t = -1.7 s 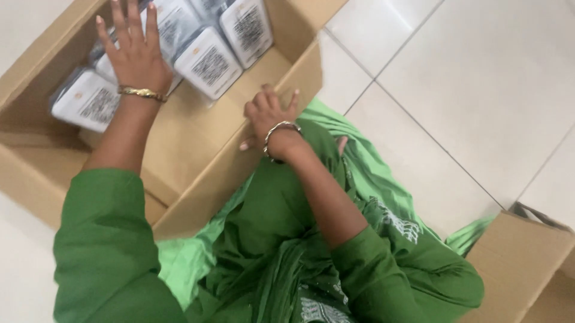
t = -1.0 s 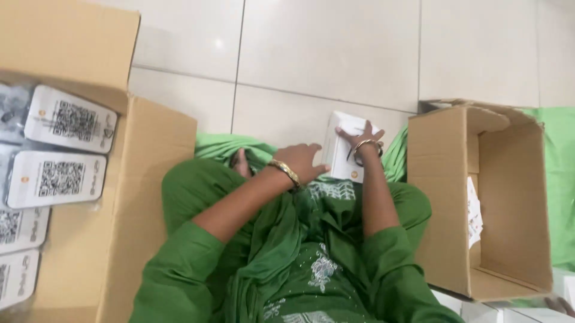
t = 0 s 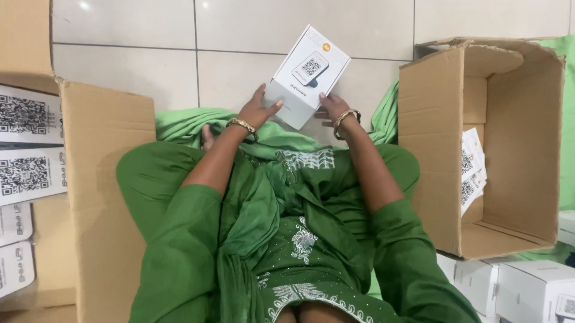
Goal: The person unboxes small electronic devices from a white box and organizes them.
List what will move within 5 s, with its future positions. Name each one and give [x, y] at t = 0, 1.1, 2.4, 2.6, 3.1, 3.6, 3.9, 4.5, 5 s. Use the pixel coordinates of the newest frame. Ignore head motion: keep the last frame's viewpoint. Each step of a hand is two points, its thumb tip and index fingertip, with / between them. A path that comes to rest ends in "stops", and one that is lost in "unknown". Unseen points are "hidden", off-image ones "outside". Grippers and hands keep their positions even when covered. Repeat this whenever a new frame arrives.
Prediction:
white JioVoiceBox product box: [307, 76] [297, 89] [289, 98] [289, 98] [289, 98] [289, 98] [289, 98] [298, 109] [298, 106]
white QR code card: hidden [296, 91] [330, 104] [417, 121] [472, 167] [478, 162] stops
plastic-wrapped QR payment speaker: hidden hidden [293, 98] [293, 98] [293, 98] [293, 98] [293, 98] [299, 108] [299, 107]
left hand: [281, 106]/[261, 86] [258, 89]/[254, 93] [320, 135]/[306, 118] [388, 146]/[386, 121] [454, 173]/[464, 147] [397, 138]/[408, 116] [281, 131]/[274, 98] [286, 146]/[270, 93] [288, 142]/[268, 83]
right hand: [320, 100]/[330, 91] [352, 69]/[348, 60] [341, 135]/[353, 117] [417, 156]/[436, 142] [470, 194]/[488, 192] [473, 165]/[488, 158] [343, 114]/[348, 98] [299, 83]/[321, 79] [307, 77]/[318, 75]

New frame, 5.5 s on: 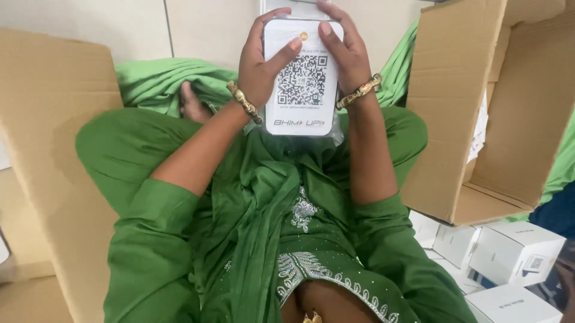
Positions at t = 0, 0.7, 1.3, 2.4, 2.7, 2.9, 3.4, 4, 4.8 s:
plastic-wrapped QR payment speaker: [301, 79] [96, 91] outside outside outside outside outside outside outside
left hand: [298, 46]/[287, 11] [9, 82]/[13, 46] outside outside outside outside outside outside outside
right hand: [325, 28]/[321, 17] [81, 67]/[81, 45] outside outside outside outside outside outside outside

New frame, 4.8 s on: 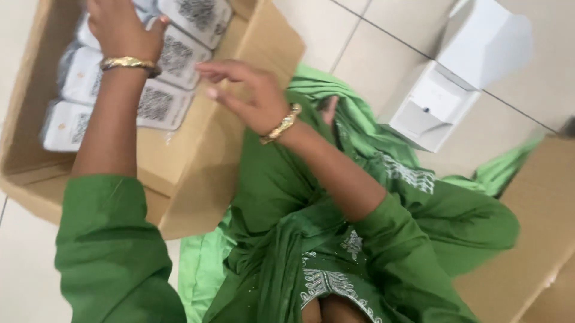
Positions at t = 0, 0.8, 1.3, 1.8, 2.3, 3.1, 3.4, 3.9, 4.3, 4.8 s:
white JioVoiceBox product box: [431, 106] [424, 125] [448, 127] [446, 124] [446, 121] [435, 117] [405, 117] [406, 110] [406, 118] [406, 118]
left hand: [168, 26]/outside [427, 61]/[411, 60] [434, 106]/[450, 55] [405, 123]/[444, 73] [411, 114]/[447, 72] [383, 91]/[421, 67] [392, 104]/[393, 70] [379, 133]/[365, 106] [374, 147]/[370, 120] [383, 150]/[369, 141]
right hand: [214, 93]/[208, 66] [523, 106]/[473, 95] [496, 128]/[506, 96] [456, 134]/[485, 108] [461, 128]/[489, 105] [485, 121]/[493, 107] [420, 120]/[438, 112] [408, 143]/[409, 135] [395, 162]/[413, 135] [409, 166]/[418, 130]

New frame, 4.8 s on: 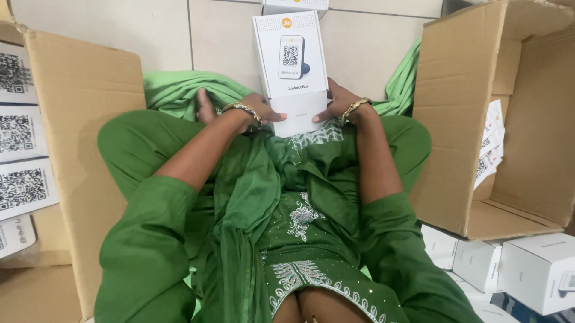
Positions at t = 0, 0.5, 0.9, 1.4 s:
white JioVoiceBox product box: [293, 74] [290, 72] [300, 62] [300, 65]
left hand: [285, 118]/[273, 113] [288, 114]/[280, 113] [290, 91]/[278, 86] [294, 99]/[262, 84]
right hand: [316, 122]/[314, 79] [319, 118]/[315, 76] [316, 107]/[322, 68] [318, 111]/[320, 70]

